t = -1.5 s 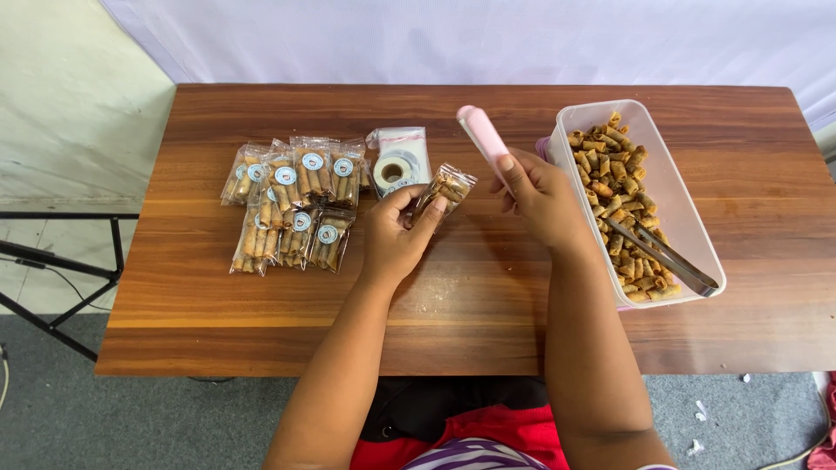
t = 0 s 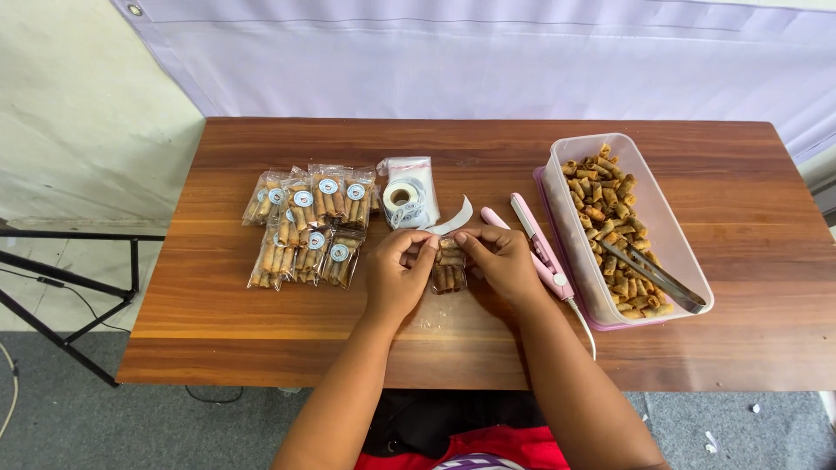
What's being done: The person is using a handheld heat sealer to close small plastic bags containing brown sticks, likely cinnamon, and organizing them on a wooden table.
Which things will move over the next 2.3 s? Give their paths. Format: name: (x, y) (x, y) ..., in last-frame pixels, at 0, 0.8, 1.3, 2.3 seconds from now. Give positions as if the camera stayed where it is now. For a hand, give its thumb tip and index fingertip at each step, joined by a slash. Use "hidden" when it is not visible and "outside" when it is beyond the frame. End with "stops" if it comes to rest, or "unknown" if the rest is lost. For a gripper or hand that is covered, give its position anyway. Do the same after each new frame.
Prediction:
left hand: (433, 238)/(434, 236) (406, 232)/(393, 213) (419, 205)/(401, 200) (426, 219)/(408, 180)
right hand: (454, 234)/(451, 233) (451, 234)/(449, 226) (421, 235)/(431, 221) (437, 220)/(436, 210)

